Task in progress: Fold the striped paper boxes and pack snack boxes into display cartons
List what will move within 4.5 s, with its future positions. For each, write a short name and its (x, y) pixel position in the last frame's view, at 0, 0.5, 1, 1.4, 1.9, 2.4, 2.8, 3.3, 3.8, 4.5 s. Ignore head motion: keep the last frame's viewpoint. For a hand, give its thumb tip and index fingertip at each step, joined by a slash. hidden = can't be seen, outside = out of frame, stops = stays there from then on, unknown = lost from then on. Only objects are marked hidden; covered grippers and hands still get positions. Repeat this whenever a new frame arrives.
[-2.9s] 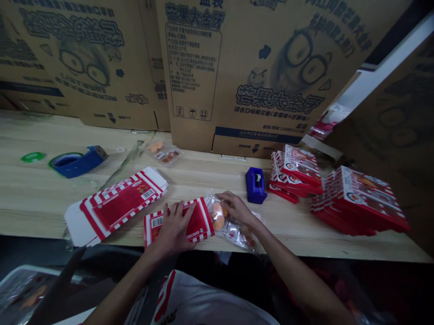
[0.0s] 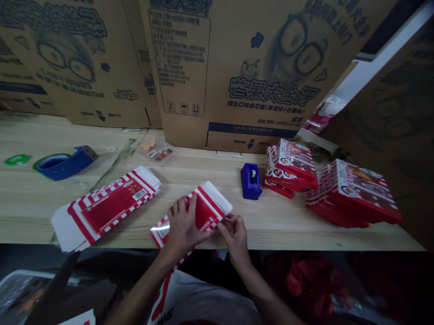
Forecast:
red and white striped paper box: (192, 221) (215, 255) (217, 266) (215, 268) (215, 270) (214, 271) (213, 273) (215, 265) (217, 267) (225, 273)
left hand: (208, 229)/(194, 196) (203, 231)/(199, 210) (206, 232)/(203, 235) (202, 230)/(202, 219) (202, 228)/(202, 233) (200, 228)/(201, 234) (200, 232)/(201, 233) (208, 229)/(207, 228) (210, 229)/(209, 230) (225, 231)/(223, 233)
right hand: (221, 223)/(232, 223) (231, 223)/(232, 213) (232, 227)/(232, 229) (228, 227)/(228, 229) (223, 228)/(226, 228) (224, 227)/(225, 232) (231, 228)/(230, 222) (256, 184)/(254, 187) (259, 198)/(255, 202) (227, 236)/(232, 234)

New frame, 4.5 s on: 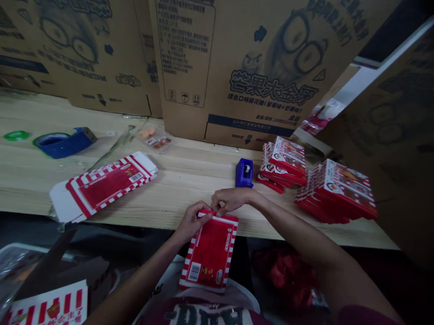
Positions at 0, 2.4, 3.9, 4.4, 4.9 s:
red and white striped paper box: (210, 250) (289, 150) stops
red and white striped paper box: (106, 186) (105, 177) (199, 231) (200, 234) (200, 239)
left hand: (214, 214)/(212, 216) (123, 190)/(115, 158) (191, 203)/(189, 186) (192, 195)/(191, 195) (193, 203)/(195, 204)
right hand: (216, 219)/(220, 217) (286, 164)/(297, 152) (218, 207)/(223, 189) (220, 199)/(220, 191) (218, 203)/(215, 204)

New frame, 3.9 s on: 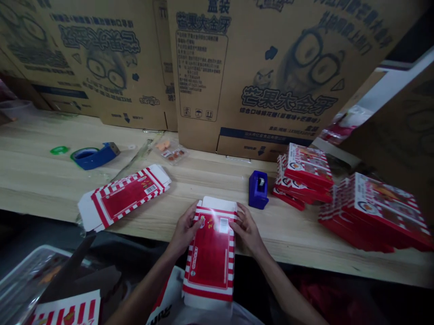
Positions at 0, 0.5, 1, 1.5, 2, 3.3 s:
red and white striped paper box: (212, 251) (213, 254) (212, 259) (214, 261) (216, 262) (193, 254)
left hand: (204, 217)/(201, 199) (205, 209)/(203, 208) (205, 218)/(208, 219) (205, 217)/(204, 219) (205, 228)/(206, 225) (210, 210)/(210, 210)
right hand: (231, 224)/(236, 204) (233, 215)/(233, 206) (231, 219)/(228, 220) (227, 219)/(230, 219) (230, 229)/(229, 229) (265, 206)/(262, 209)

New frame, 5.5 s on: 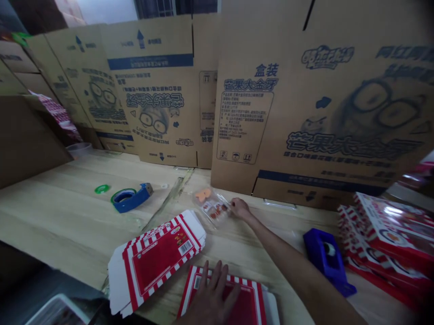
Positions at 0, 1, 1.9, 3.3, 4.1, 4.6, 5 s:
red and white striped paper box: (227, 298) (203, 320) (222, 317) outside outside outside outside
clear plastic snack packet: (212, 205) (279, 294) outside hidden hidden hidden hidden
left hand: (221, 300)/(238, 286) outside/(213, 288) outside/(239, 288) outside/(255, 297) outside/(265, 322) outside outside
right hand: (229, 205)/(232, 209) (271, 242)/(264, 237) (298, 303)/(288, 286) outside/(307, 316) outside outside outside

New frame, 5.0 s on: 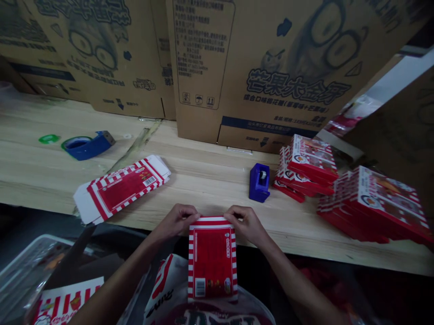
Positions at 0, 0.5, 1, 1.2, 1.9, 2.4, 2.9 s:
red and white striped paper box: (213, 258) (217, 257) (216, 253) (216, 254) (217, 264) (224, 267) (219, 264)
left hand: (202, 217)/(200, 227) (210, 219)/(209, 221) (211, 217)/(208, 219) (210, 216)/(208, 218) (214, 218)/(213, 222) (223, 224)/(222, 229) (219, 223)/(216, 227)
right hand: (226, 217)/(226, 222) (253, 208)/(251, 207) (266, 187)/(265, 189) (269, 188)/(267, 191) (266, 202)/(262, 205) (230, 226)/(231, 228) (224, 235)/(221, 219)

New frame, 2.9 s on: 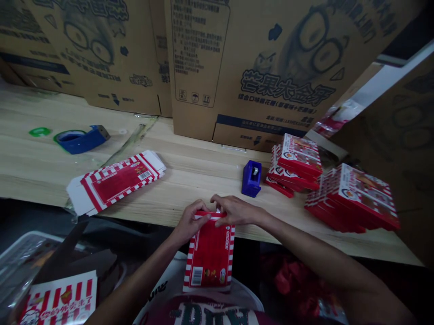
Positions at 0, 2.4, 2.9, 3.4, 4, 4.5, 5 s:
red and white striped paper box: (211, 251) hidden hidden hidden (368, 182) stops
red and white striped paper box: (117, 182) (120, 179) (117, 178) (114, 177) (199, 191) (204, 198) (201, 227)
left hand: (211, 214)/(208, 217) (135, 194)/(131, 165) (134, 192)/(130, 162) (129, 184)/(120, 154) (194, 196)/(185, 171) (193, 199)/(195, 205) (193, 200)/(193, 187)

